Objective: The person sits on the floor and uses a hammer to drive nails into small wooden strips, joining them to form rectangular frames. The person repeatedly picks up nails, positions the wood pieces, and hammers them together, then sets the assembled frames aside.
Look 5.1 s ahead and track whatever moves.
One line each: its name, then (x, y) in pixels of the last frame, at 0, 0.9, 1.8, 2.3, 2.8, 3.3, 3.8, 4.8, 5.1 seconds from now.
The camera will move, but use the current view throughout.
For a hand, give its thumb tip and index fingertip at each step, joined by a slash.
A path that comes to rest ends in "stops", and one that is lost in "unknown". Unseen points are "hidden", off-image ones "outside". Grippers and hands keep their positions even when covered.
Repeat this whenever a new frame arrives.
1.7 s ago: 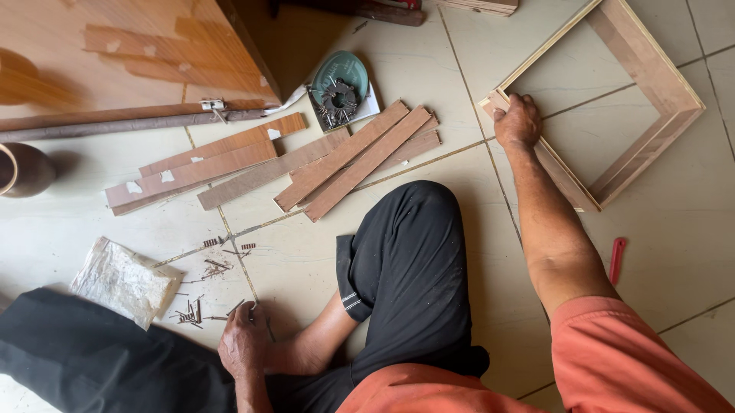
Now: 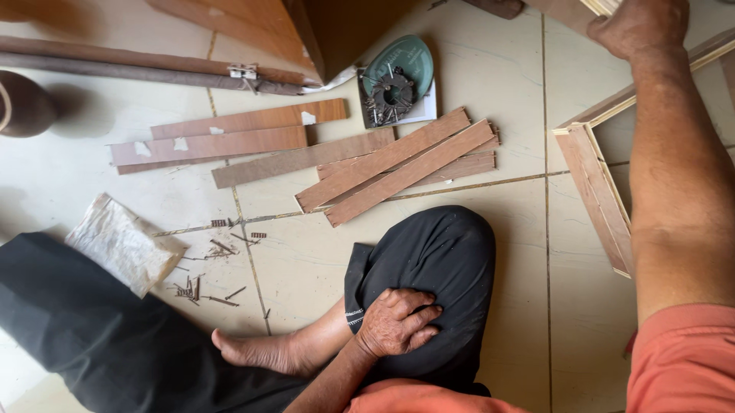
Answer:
plywood strip with dark stamp: (580, 11) (518, 247) (414, 203) (402, 201) (399, 200) (402, 194) (401, 198) (378, 297) (357, 312)
plywood strip with protruding nails: (568, 11) (513, 243) (416, 202) (402, 203) (402, 203) (400, 200) (384, 213) (277, 268) (267, 273)
plain plywood strip: (559, 11) (512, 235) (502, 276) stops
left hand: (435, 332)/(437, 312) (433, 332)/(436, 314) (368, 324)/(370, 313) (367, 320)/(368, 311) (369, 321)/(370, 313) (371, 316)/(371, 307) (328, 286)/(324, 276) (221, 311)/(196, 302) (214, 316)/(190, 305)
right hand: (587, 25)/outside (513, 298)/(534, 293) (500, 193)/(496, 180) (467, 163)/(460, 151) (429, 202)/(416, 168) (388, 185)/(377, 184) (393, 199)/(388, 188) (401, 317)/(389, 276) (384, 328)/(371, 297)

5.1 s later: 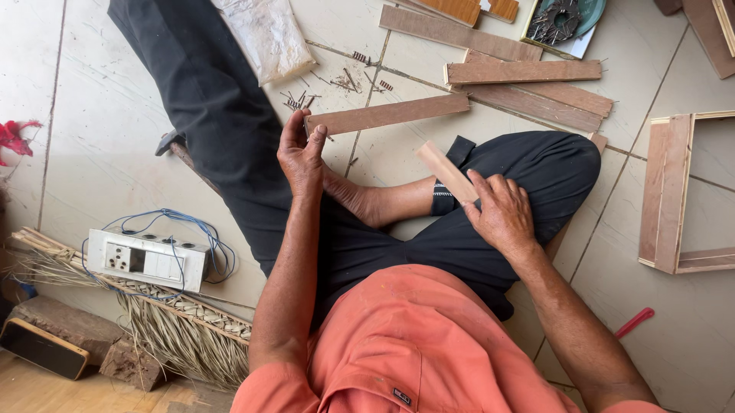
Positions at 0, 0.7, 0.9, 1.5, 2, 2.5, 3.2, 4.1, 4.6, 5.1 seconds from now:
plywood strip with dark stamp: (454, 178) (488, 167) (512, 184) (493, 201) (486, 206) (497, 211) (501, 219) (494, 218) (522, 192) (457, 111)
plywood strip with protruding nails: (387, 115) (391, 124) (419, 161) (429, 177) (410, 185) (409, 188) (405, 189) (403, 189) (407, 172) (353, 149)
left hand: (323, 129)/(303, 112) (384, 134)/(388, 98) (421, 153)/(439, 137) (432, 159)/(449, 151) (446, 177)/(462, 164) (456, 188)/(472, 175) (443, 235)/(465, 184) (442, 235)/(462, 183) (419, 204)/(423, 147) (350, 154)/(313, 97)
right hand: (465, 206)/(473, 169) (481, 197)/(490, 141) (500, 204)/(512, 156) (478, 231)/(483, 164) (473, 235)/(476, 166) (492, 243)/(492, 178) (495, 252)/(499, 188) (487, 252)/(493, 188) (504, 229)/(525, 152) (446, 123)/(459, 93)

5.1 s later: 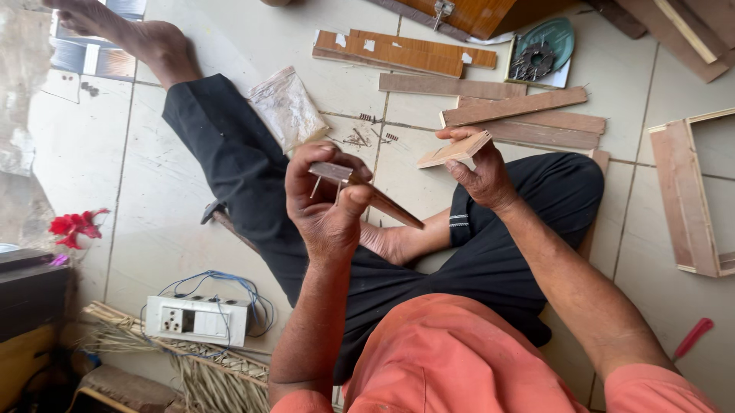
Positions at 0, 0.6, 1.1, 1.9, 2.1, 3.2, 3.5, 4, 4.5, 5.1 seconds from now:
plywood strip with dark stamp: (454, 150) (442, 158) (439, 158) (433, 158) (453, 155) (414, 181) (407, 180) stops
plywood strip with protruding nails: (367, 194) (516, 157) (515, 149) (496, 158) (492, 145) (507, 213) (480, 198) stops
left hand: (365, 198)/(331, 158) (391, 108)/(388, 88) (414, 123)/(407, 110) (454, 182)/(446, 136) (462, 172)/(463, 145) (451, 202)/(441, 166) (445, 203)/(435, 166) (446, 202)/(437, 167) (447, 203)/(437, 167) (435, 207)/(437, 168)
right hand: (446, 162)/(453, 135) (433, 165)/(440, 130) (426, 164)/(443, 129) (445, 173)/(450, 114) (475, 175)/(485, 116) (445, 210)/(459, 161) (440, 208)/(453, 159) (440, 206)/(450, 158) (447, 200)/(451, 161) (449, 203)/(450, 167)

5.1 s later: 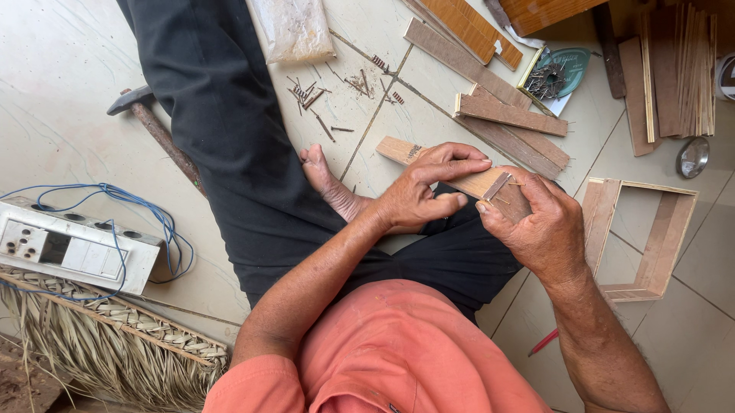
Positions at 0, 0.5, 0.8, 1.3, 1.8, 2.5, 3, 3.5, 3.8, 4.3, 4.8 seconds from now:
plywood strip with dark stamp: (439, 165) (447, 164) (448, 163) (449, 163) (446, 162) (446, 163) (440, 164) (441, 163) (441, 163) (445, 162) (453, 158)
plywood strip with protruding nails: (517, 211) (517, 205) (517, 204) (516, 204) (514, 204) (534, 241) (538, 242) (540, 244) (541, 244) (542, 243) (545, 215)
left hand: (467, 205)/(487, 165) (482, 191)/(496, 163) (482, 191)/(494, 164) (481, 196)/(507, 159) (483, 205)/(507, 169) (482, 202)/(504, 165) (479, 203)/(505, 159) (483, 206)/(510, 163) (481, 198)/(510, 165) (493, 182)/(511, 168) (215, 78)/(210, 62)
right hand: (483, 206)/(501, 169) (485, 200)/(506, 163) (485, 198)/(508, 162) (484, 198)/(510, 164) (481, 204)/(509, 176) (512, 188)/(497, 181) (521, 187)/(508, 181) (521, 191)/(510, 182) (522, 192)/(510, 184) (519, 190)/(507, 179) (516, 173)/(500, 169)

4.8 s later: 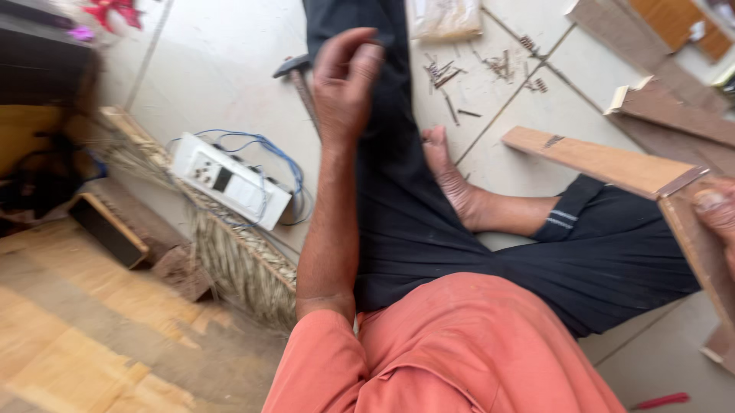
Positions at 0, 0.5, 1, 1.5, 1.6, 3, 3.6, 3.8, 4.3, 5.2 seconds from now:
plywood strip with dark stamp: (597, 162) (600, 154) (611, 158) (608, 159) (613, 161) hidden (606, 162) (598, 160) (574, 151) (581, 155)
plywood strip with protruding nails: (712, 252) (676, 239) (646, 204) (635, 197) (641, 201) (628, 188) (633, 201) (662, 233) (673, 239) (673, 234)
hammer with wooden handle: (304, 98) (302, 119) (456, 199) (558, 199) (595, 226) (525, 201) (530, 144) (595, 97) (652, 138) (659, 167)
left hand: (369, 54)/(367, 37) (319, 109)/(291, 96) (456, 240)/(456, 224) (533, 299)/(527, 222) (564, 354)/(577, 253) (485, 275)/(485, 207) (492, 236)/(501, 177) (556, 205)/(562, 148) (592, 224)/(601, 166) (585, 232)/(606, 181)
right hand: (682, 193)/(659, 184) (658, 182)/(641, 167) (648, 173)/(628, 162) (640, 166)/(621, 156) (643, 168)/(623, 156) (637, 163)/(613, 154) (637, 175)/(619, 163) (649, 183)/(636, 168) (654, 190)/(636, 179) (646, 188)/(632, 184)

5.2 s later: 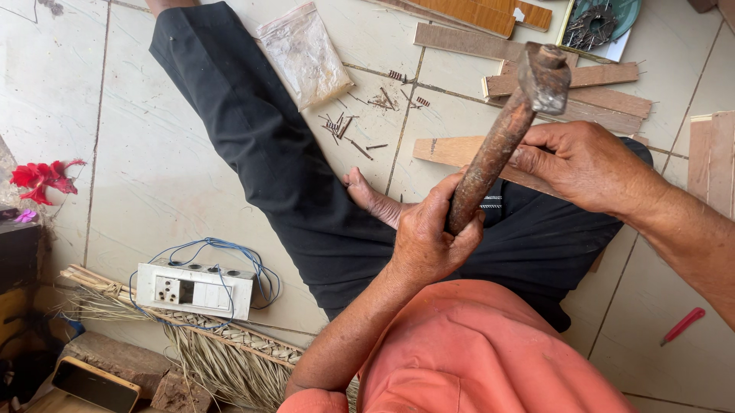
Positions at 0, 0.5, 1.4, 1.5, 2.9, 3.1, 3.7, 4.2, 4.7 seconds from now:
plywood strip with dark stamp: (454, 150) (444, 160) (445, 161) (445, 161) (445, 164) (444, 164) (445, 164) (482, 171) (486, 176)
hammer with wooden handle: (501, 140) (483, 88) (505, 86) (500, 86) (508, 91) (506, 91) (511, 79) (519, 100) (534, 108)
left hand: (477, 213)/(464, 168) (481, 184)/(469, 126) (482, 189)/(481, 130) (481, 191)/(480, 131) (485, 198)/(483, 134) (485, 199)/(484, 138) (482, 186)/(491, 128) (486, 186)/(495, 141) (483, 192)/(496, 154)
right hand: (509, 157)/(505, 156) (524, 167)/(512, 162) (531, 170)/(520, 160) (529, 170)/(518, 161) (524, 175)/(517, 167) (525, 176)/(517, 167) (524, 179)/(514, 168) (520, 181)/(511, 170) (520, 185)/(511, 174)

